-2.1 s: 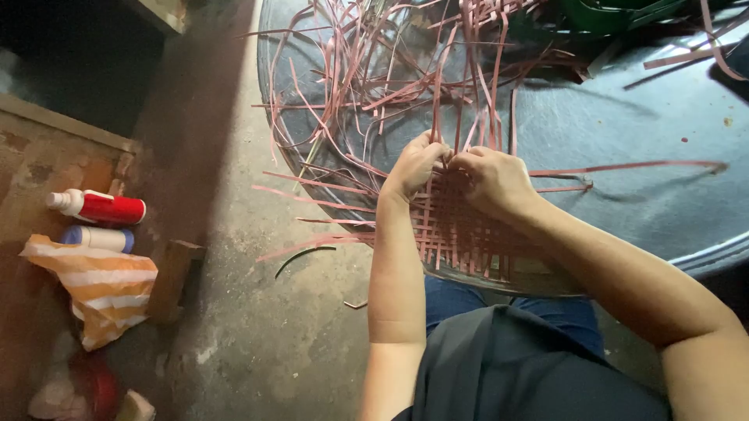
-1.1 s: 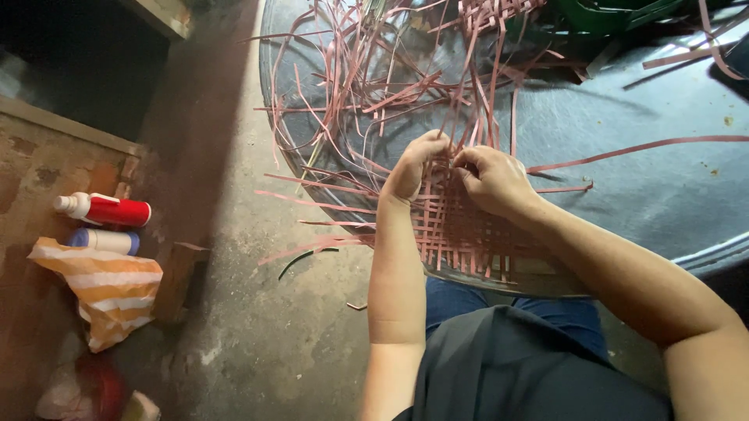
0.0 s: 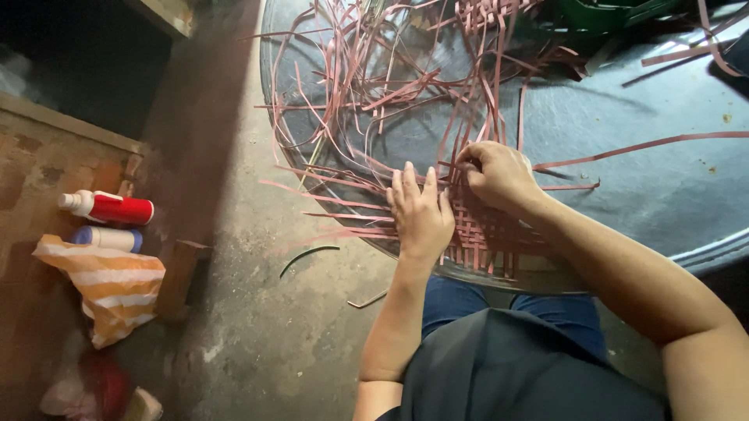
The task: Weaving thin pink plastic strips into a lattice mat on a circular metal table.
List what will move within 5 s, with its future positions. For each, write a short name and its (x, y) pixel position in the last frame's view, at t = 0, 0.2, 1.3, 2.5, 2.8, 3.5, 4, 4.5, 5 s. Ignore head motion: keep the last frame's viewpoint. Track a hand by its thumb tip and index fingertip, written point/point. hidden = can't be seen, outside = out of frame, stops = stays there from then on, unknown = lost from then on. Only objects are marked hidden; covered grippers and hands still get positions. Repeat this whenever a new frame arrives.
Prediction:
pink woven lattice mat: (474, 225) (476, 225) (487, 220) (483, 209) (485, 212) stops
long pink plastic strip: (599, 156) (597, 158) (578, 169) (564, 162) stops
left hand: (444, 196)/(431, 172) (449, 197)/(434, 173) (485, 223)/(454, 186) (428, 197)/(426, 189) (431, 197)/(425, 169) (453, 224)/(444, 208) (466, 237)/(440, 219) (465, 258)/(428, 240) (463, 261)/(436, 249)
right hand: (463, 166)/(457, 163) (462, 167)/(457, 163) (569, 172)/(551, 165) (447, 258)/(441, 204) (448, 256)/(439, 205) (456, 247)/(444, 204) (457, 250)/(439, 185) (449, 249)/(442, 185) (436, 211)/(444, 186)

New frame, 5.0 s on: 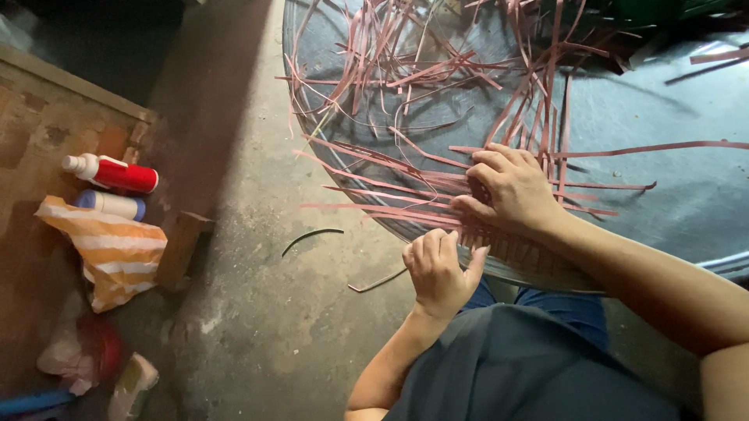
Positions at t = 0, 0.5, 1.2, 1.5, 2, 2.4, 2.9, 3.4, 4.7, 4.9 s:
long pink plastic strip: (604, 152) (604, 152) (604, 152) (604, 152) (604, 152) (601, 156) (586, 157) (574, 157) (559, 162) (550, 161)
left hand: (484, 252)/(457, 238) (479, 247)/(457, 226) (492, 249)/(462, 232) (491, 252)/(467, 236) (516, 233)/(505, 200) (532, 244)/(517, 193) (532, 243)/(518, 193) (510, 209)/(514, 172) (505, 196)/(493, 157) (503, 196)/(493, 157)
right hand: (458, 199)/(469, 174) (471, 203)/(463, 188) (480, 206)/(468, 198) (479, 205)/(467, 199) (523, 153)/(514, 142) (589, 154)/(591, 151) (568, 162)/(562, 159) (579, 159)/(580, 143) (570, 160)/(572, 160) (597, 162)/(591, 163)

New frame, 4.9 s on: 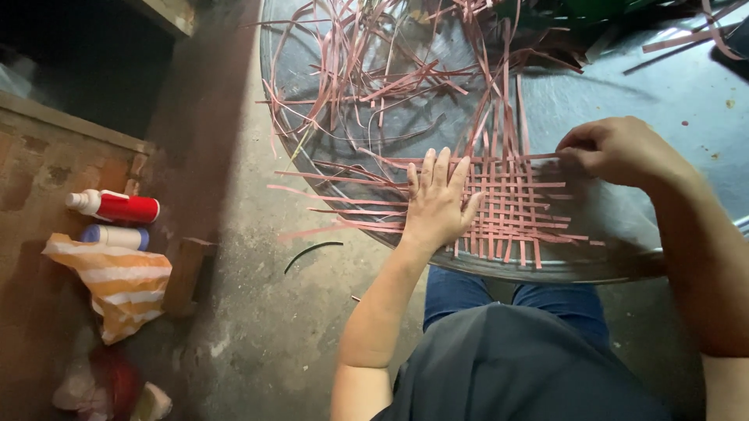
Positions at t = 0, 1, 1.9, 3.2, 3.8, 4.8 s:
pink woven lattice mat: (493, 202) (497, 202) (498, 197) (508, 196) (503, 194) (502, 192)
long pink plastic strip: (517, 158) (496, 161) (502, 163) (502, 163) (502, 163) (494, 154)
left hand: (479, 195)/(466, 159) (481, 194)/(461, 157) (483, 189)/(473, 159) (517, 211)/(529, 185) (517, 213)/(524, 183) (499, 186)/(478, 145)
right hand: (564, 155)/(560, 156) (528, 164)/(530, 161) (550, 232)/(543, 213) (544, 243)/(539, 202) (561, 154)/(559, 135) (559, 147)/(550, 151)

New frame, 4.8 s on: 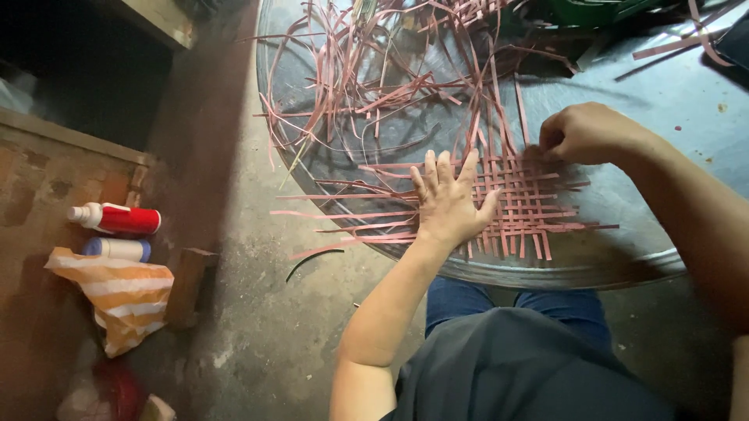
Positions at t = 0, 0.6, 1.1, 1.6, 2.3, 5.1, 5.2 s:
left hand: (495, 193)/(473, 153) (495, 193)/(477, 157) (498, 192)/(477, 161) (497, 194)/(477, 158) (480, 194)/(475, 163) unknown
right hand: (553, 153)/(545, 156) (537, 159)/(532, 156) (548, 153)/(545, 153) (559, 161)/(548, 161) (497, 188)/(496, 160) (542, 197)/(550, 174) (543, 198)/(551, 174)

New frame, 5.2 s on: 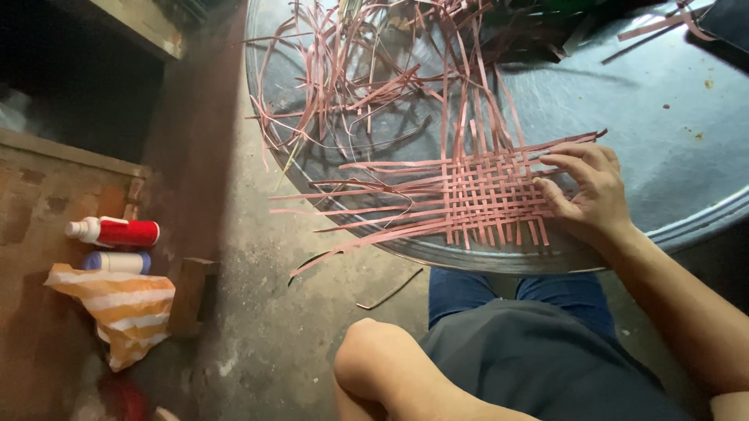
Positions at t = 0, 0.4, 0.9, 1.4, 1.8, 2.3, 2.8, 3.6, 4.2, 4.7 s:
left hand: outside (507, 211)/(500, 185) (510, 204)/(500, 166) (511, 203)/(503, 167) (510, 201)/(503, 166) (447, 180)/(447, 155) (455, 182)/(456, 157) stops
right hand: (539, 183)/(545, 159) (561, 155)/(560, 139) (547, 146)/(549, 146) (560, 144)/(547, 147) (557, 145)/(546, 148) (489, 164)/(481, 153) (467, 189)/(461, 156) (472, 200)/(461, 154) (477, 205)/(460, 150) (474, 205)/(456, 149)

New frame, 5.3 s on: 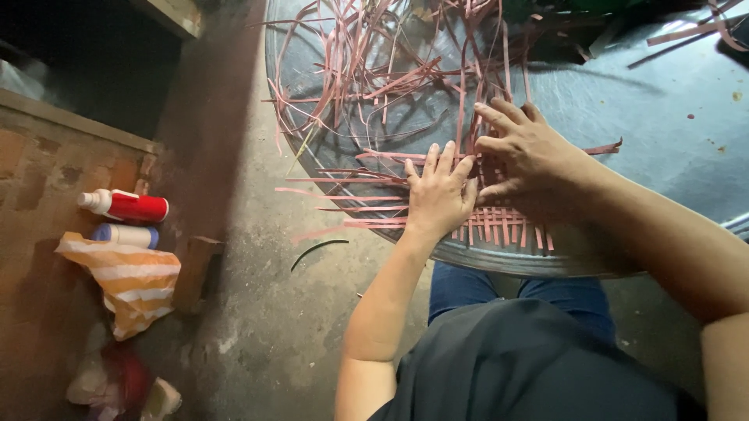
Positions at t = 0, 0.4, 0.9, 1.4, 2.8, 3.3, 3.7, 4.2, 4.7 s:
pink woven lattice mat: (501, 193) (501, 195) (502, 194) (502, 194) (500, 193) (497, 194) (498, 195) (496, 206) (480, 210)
left hand: (474, 183)/(472, 160) (472, 186)/(468, 164) (474, 185)/(468, 166) (473, 186)/(455, 163) (467, 218)/(447, 203) (485, 232)/(448, 216) (482, 240)/(444, 226) (452, 234)/(433, 213) (462, 234)/(418, 207)
right hand: (480, 203)/(479, 152) (482, 206)/(473, 152) (480, 207)/(476, 155) (480, 208)/(469, 152) (472, 193)/(444, 167) (468, 195)/(449, 169) (462, 197)/(451, 167) (480, 176)/(467, 160) (456, 194)/(437, 181)

